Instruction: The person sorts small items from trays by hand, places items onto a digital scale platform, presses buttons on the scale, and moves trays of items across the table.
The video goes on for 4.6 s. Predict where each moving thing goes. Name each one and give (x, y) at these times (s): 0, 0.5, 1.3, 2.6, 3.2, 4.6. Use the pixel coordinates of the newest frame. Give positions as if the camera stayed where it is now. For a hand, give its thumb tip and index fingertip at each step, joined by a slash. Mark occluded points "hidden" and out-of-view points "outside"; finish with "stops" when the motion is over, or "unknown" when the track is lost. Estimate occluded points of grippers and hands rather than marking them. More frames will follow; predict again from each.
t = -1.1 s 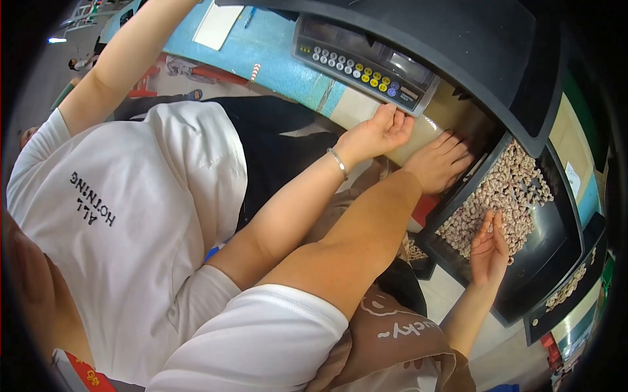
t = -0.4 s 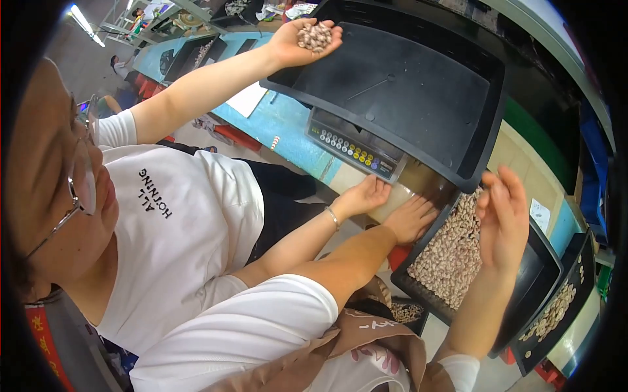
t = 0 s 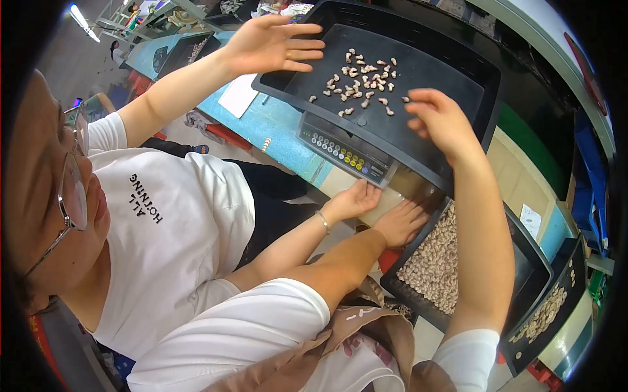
small beige curved piece: (405, 99) (412, 126) stops
left hand: (414, 229)/(424, 213) (394, 217)/(405, 200) (414, 232)/(426, 216) stops
right hand: (417, 107)/(410, 96) (358, 157)/(371, 124) (452, 266)/(464, 253) (442, 258)/(463, 244) (449, 257)/(461, 251) (475, 251)/(466, 244)

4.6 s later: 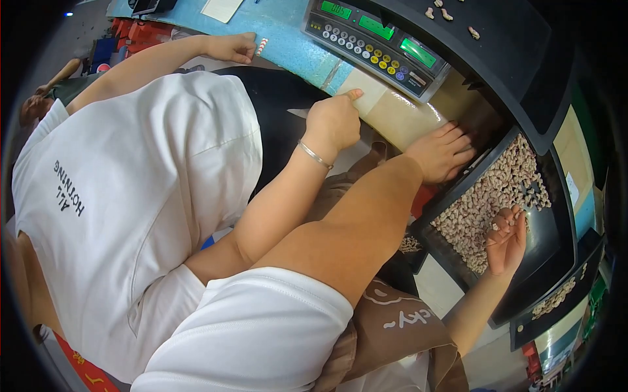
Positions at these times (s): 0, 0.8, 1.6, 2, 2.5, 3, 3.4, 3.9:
small beige curved piece: (517, 214) hidden (502, 32) (502, 32) (502, 32) hidden hidden hidden
right hand: (522, 216)/(516, 205) (520, 39)/(522, 35) (577, 89)/(554, 63) (578, 90)/(553, 75) (563, 62)/(535, 53) (482, 11)/(481, 36) (484, 10)/(484, 34) (495, 17)/(497, 44)

